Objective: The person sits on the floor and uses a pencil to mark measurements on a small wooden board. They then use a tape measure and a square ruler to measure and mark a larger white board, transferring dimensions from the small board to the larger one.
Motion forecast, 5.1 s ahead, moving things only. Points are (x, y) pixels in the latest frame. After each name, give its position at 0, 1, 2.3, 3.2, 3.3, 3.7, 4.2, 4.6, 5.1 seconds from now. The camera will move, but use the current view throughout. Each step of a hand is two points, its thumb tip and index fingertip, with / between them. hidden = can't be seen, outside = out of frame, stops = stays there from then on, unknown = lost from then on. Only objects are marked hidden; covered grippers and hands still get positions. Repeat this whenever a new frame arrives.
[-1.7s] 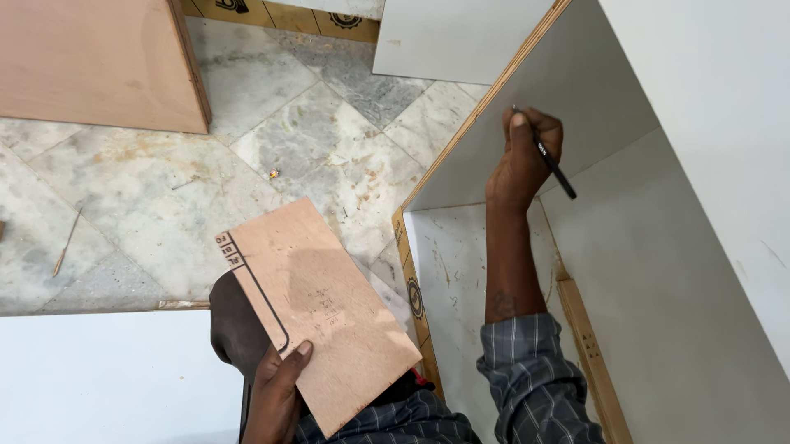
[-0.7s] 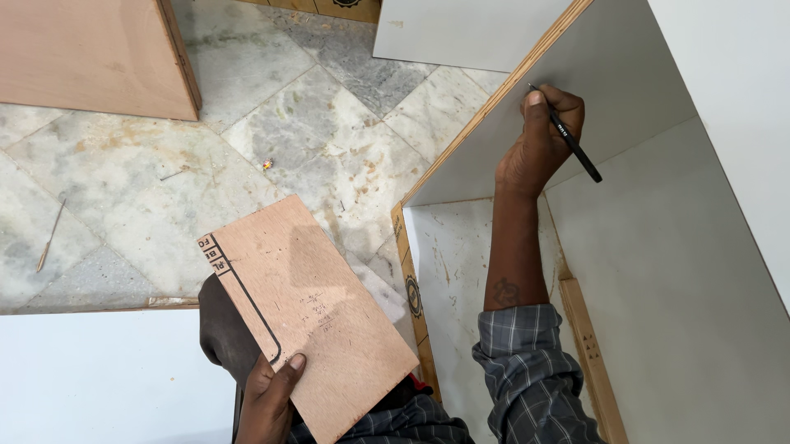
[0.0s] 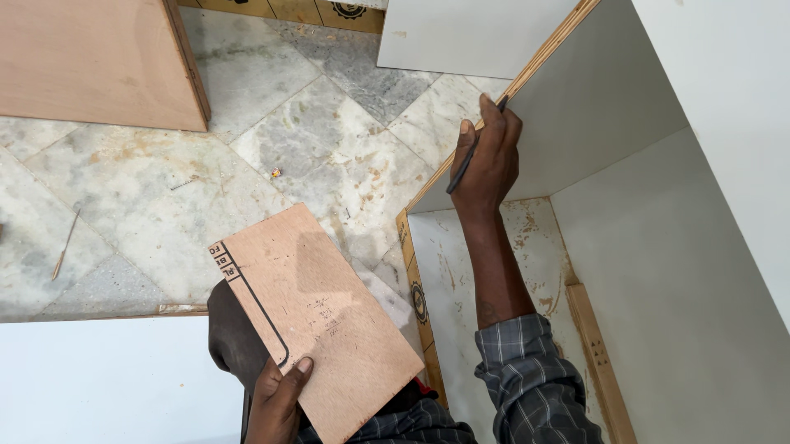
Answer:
small plywood board: (316, 321) (318, 321) (316, 319) (207, 327) (190, 334) (172, 341) (209, 335) (212, 364) (204, 366)
black pen: (475, 146) (473, 131) (478, 134) (313, 300) (292, 307) (254, 323) (272, 336) (287, 345) (297, 354)
left hand: (304, 358)/(293, 342) (305, 356)/(295, 343) (303, 353)/(298, 340) (204, 397)/(203, 360) (187, 405)/(189, 368) outside outside outside outside
right hand: (467, 123)/(487, 99) (459, 106)/(484, 93) (466, 109)/(487, 95) (269, 318)/(271, 311) (249, 328)/(252, 318) (220, 339)/(230, 329) (240, 321)/(252, 310) (259, 356)/(262, 339) (257, 363)/(258, 349)

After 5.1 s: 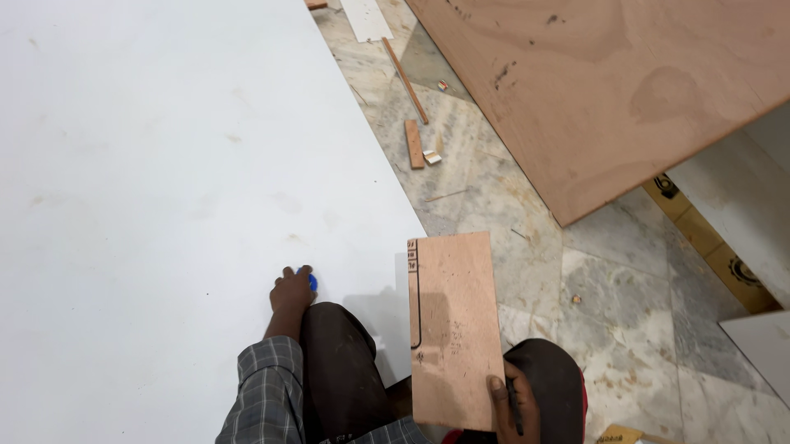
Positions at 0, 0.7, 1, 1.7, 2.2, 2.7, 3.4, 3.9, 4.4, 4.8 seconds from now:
small plywood board: (454, 331) (634, 318) (617, 343) (561, 390) (570, 384) stops
black pen: (515, 405) (659, 415) (641, 413) outside (598, 438) (600, 438) (632, 443) (543, 425) (625, 394) (503, 354)
blue tape measure: (306, 282) (382, 282) (434, 355) (515, 309) (592, 399) (604, 406) (621, 400) (447, 344) (460, 341) (464, 341)
left hand: (313, 294)/(307, 270) (376, 279)/(381, 268) (431, 337)/(436, 340) (498, 300)/(501, 290) (585, 400)/(575, 389) (586, 417)/(577, 388) (601, 412)/(601, 390) (460, 363)/(447, 339) (454, 359)/(462, 325) (454, 356)/(469, 323)
right hand: (494, 374)/(492, 366) (638, 379)/(642, 372) (631, 388)/(640, 385) (578, 430)/(590, 435) (558, 434)/(600, 397) (566, 424)/(616, 399) (614, 412)/(622, 398) (519, 389)/(524, 369) (604, 373)/(599, 364) (491, 347)/(486, 337)

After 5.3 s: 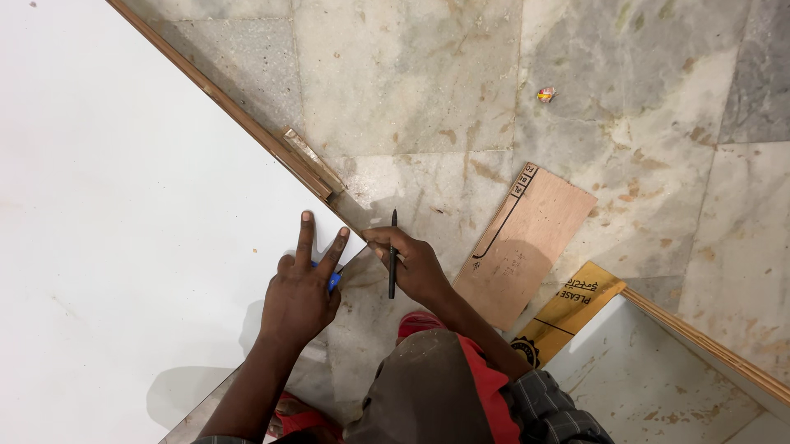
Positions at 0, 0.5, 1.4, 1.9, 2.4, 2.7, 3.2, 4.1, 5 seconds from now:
black pen: (393, 254) (376, 250) (311, 166) (368, 180) (343, 203) (351, 203) (367, 207) (375, 227) (366, 218)
blue tape measure: (331, 281) (332, 282) (335, 277) (335, 275) (333, 274) (330, 275) (324, 278) (320, 272) (302, 268)
left hand: (335, 292)/(348, 228) (338, 290)/(330, 223) (335, 285)/(331, 224) (333, 283)/(331, 223) (332, 291)/(329, 222) (337, 293)/(319, 227) (337, 293)/(312, 247) (352, 277)/(319, 266) (311, 270)/(294, 263)
right hand: (376, 251)/(368, 235) (364, 248)/(358, 228) (298, 171)/(297, 157) (365, 182)/(364, 175) (337, 210)/(330, 194) (341, 207)/(333, 195) (349, 212)/(353, 202) (358, 231)/(361, 218) (350, 224)/(357, 213)

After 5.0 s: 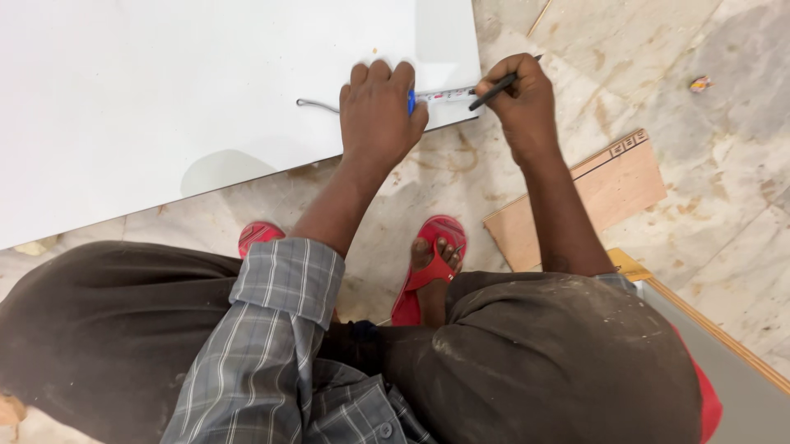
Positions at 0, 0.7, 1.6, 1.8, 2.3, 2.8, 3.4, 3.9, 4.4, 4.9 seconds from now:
black pen: (501, 85) (502, 80) (533, 102) (517, 103) (515, 102) (557, 108) (517, 105) (563, 101) (531, 101) (554, 96)
blue tape measure: (406, 101) (412, 107) (404, 125) (405, 125) (406, 116) (403, 147) (413, 113) (409, 141) stops
left hand: (420, 106)/(409, 88) (410, 104)/(406, 103) (411, 112)/(410, 111) (412, 110)/(409, 109) (416, 112)/(409, 109) (415, 112)/(410, 114) (424, 106)/(417, 106) stops
right hand: (479, 83)/(496, 74) (479, 80)/(491, 71) (498, 85)/(499, 71) (478, 81)/(484, 73) (478, 81)/(483, 79) (516, 80)/(522, 73) (480, 87)/(490, 80) (508, 88)/(506, 81) (494, 97)/(498, 89) (514, 92)/(517, 93)

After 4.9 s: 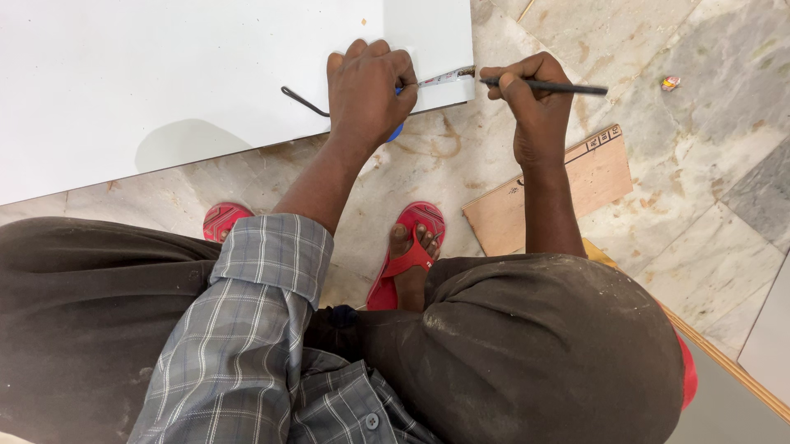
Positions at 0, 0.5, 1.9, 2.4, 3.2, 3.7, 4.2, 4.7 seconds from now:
black pen: (546, 85) (525, 92) (522, 94) (522, 93) (508, 95) stops
right hand: (507, 78)/(509, 79) (488, 88)/(492, 82) (488, 98)/(487, 99) (491, 98)/(488, 99) (473, 90)/(477, 85) (469, 89)/(471, 87) stops

